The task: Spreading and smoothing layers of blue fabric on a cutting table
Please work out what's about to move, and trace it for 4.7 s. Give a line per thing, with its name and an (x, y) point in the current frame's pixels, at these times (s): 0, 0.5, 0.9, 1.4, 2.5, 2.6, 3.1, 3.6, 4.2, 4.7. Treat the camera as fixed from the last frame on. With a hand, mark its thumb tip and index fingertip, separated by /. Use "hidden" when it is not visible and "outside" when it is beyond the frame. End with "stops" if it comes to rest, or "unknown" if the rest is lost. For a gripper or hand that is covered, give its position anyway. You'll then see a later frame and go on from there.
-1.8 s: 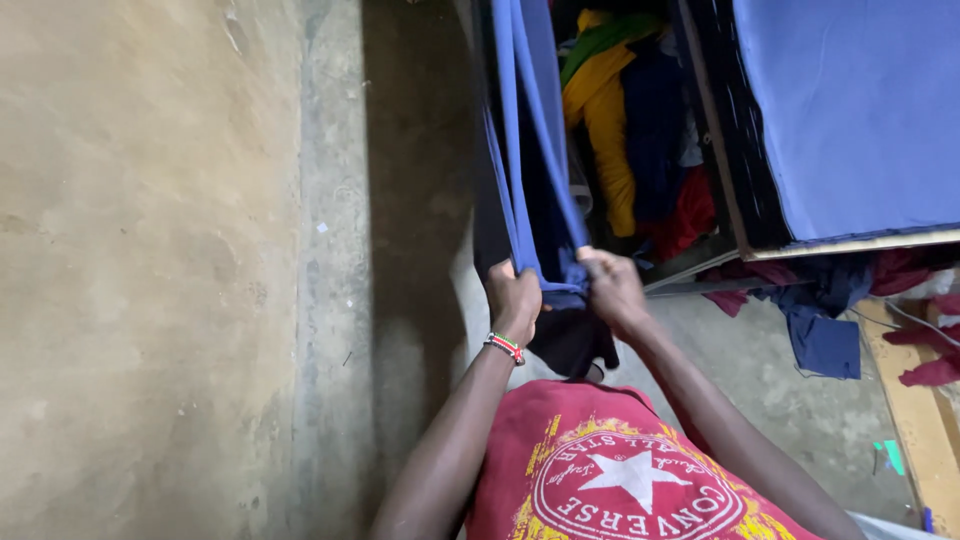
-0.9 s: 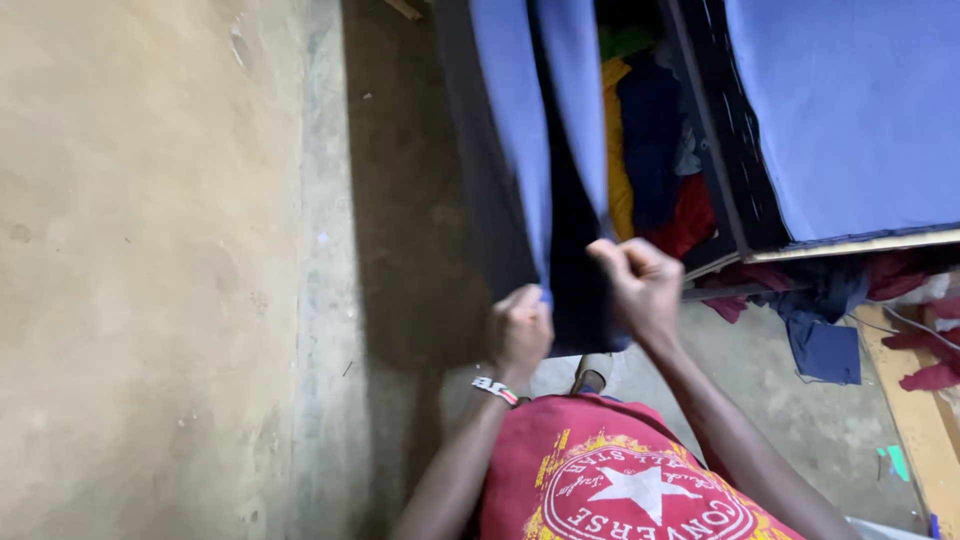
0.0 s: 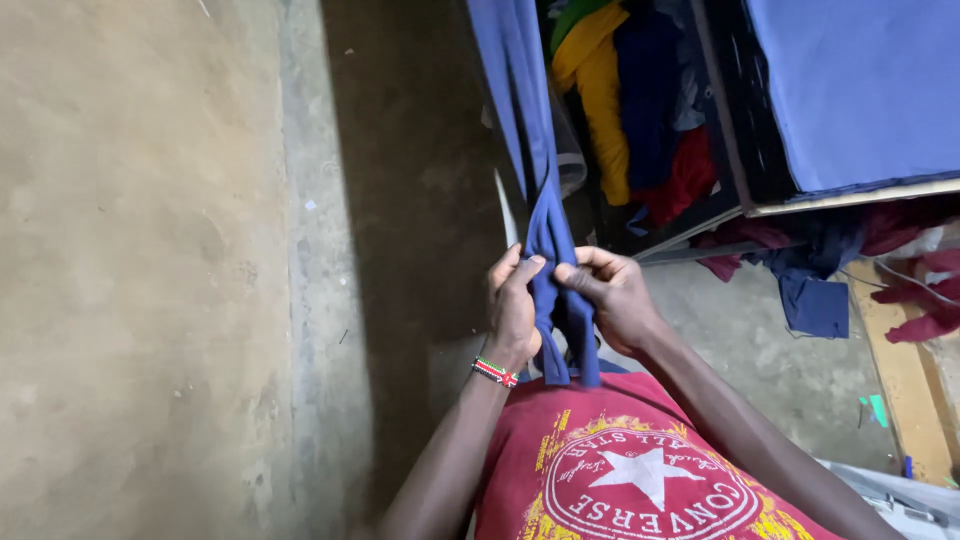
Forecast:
blue fabric sheet: (528, 158) (525, 169) (502, 163) (513, 172) (592, 166) (601, 167) (588, 160) (613, 134) (625, 114) (609, 104)
left hand: (548, 258)/(549, 254) (546, 277)/(547, 288) (486, 271)/(490, 277) (546, 276)/(542, 286) (626, 285)/(623, 306) (622, 285)/(628, 302) (639, 286)/(638, 309) (641, 254)/(637, 282) (632, 242)/(639, 269) (629, 233)/(632, 265)
right hand: (552, 269)/(557, 264) (570, 267)/(569, 260) (561, 264)/(561, 265) (554, 282)/(559, 270) (633, 304)/(631, 306) (638, 305)/(634, 291) (648, 299)/(649, 297) (654, 271)/(649, 262) (655, 263)/(657, 262) (647, 259)/(647, 257)

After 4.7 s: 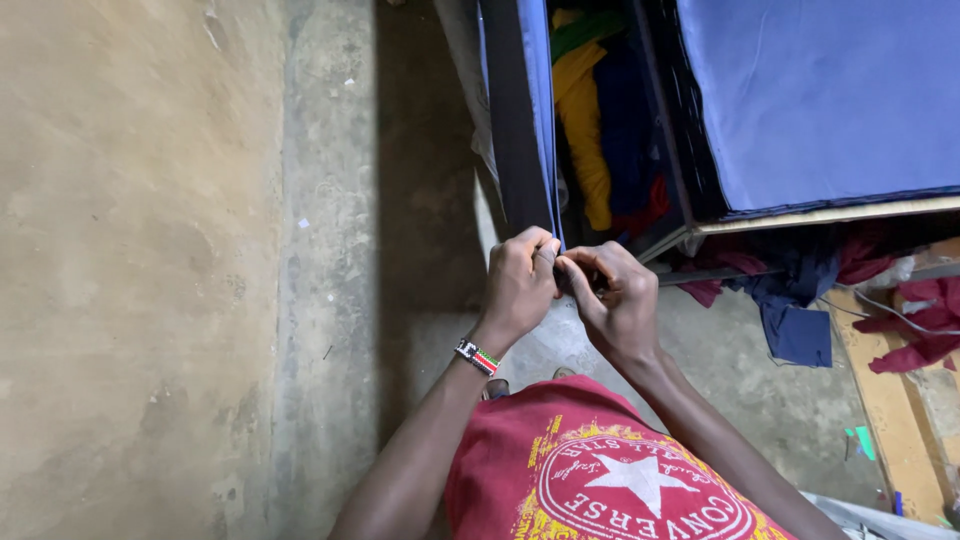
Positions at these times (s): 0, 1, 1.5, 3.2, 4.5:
blue fabric sheet: (525, 120) (504, 103) (486, 92) (477, 54) (478, 18)
left hand: (553, 238)/(556, 268) (521, 215)/(516, 214) (513, 205)/(498, 214) outside/(386, 1) unknown
right hand: (562, 259)/(562, 258) (525, 204)/(526, 210) (512, 181)/(513, 187) (527, 201)/(529, 221) (799, 68)/(798, 101)

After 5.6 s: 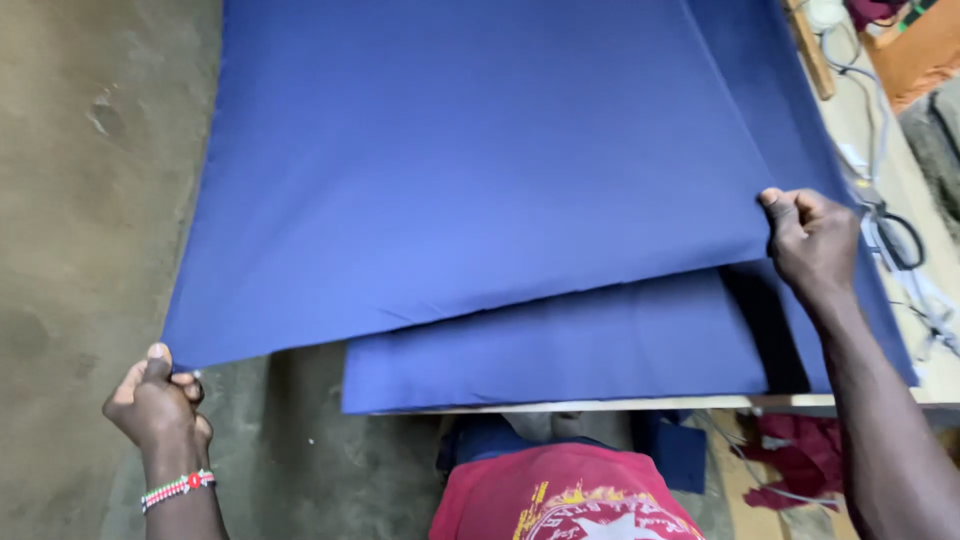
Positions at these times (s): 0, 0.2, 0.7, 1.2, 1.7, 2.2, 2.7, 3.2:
blue fabric sheet: (458, 158) (542, 165) (604, 155) (603, 174) (607, 179) (607, 191) (606, 205) (611, 231)
left hand: (160, 346)/(169, 369) (238, 329)/(247, 352) (312, 276)/(320, 289) (321, 261)/(328, 285) (324, 268)/(326, 292) (324, 281)/(324, 313) (330, 311)/(328, 342) (334, 347)/(330, 388)
right hand: (770, 188)/(765, 208) (869, 172)/(856, 174) (888, 185)/(882, 205) (862, 206)/(859, 212) (866, 234)/(868, 232) (872, 250)/(878, 256) (878, 278)/(887, 283) (891, 307)/(899, 314)

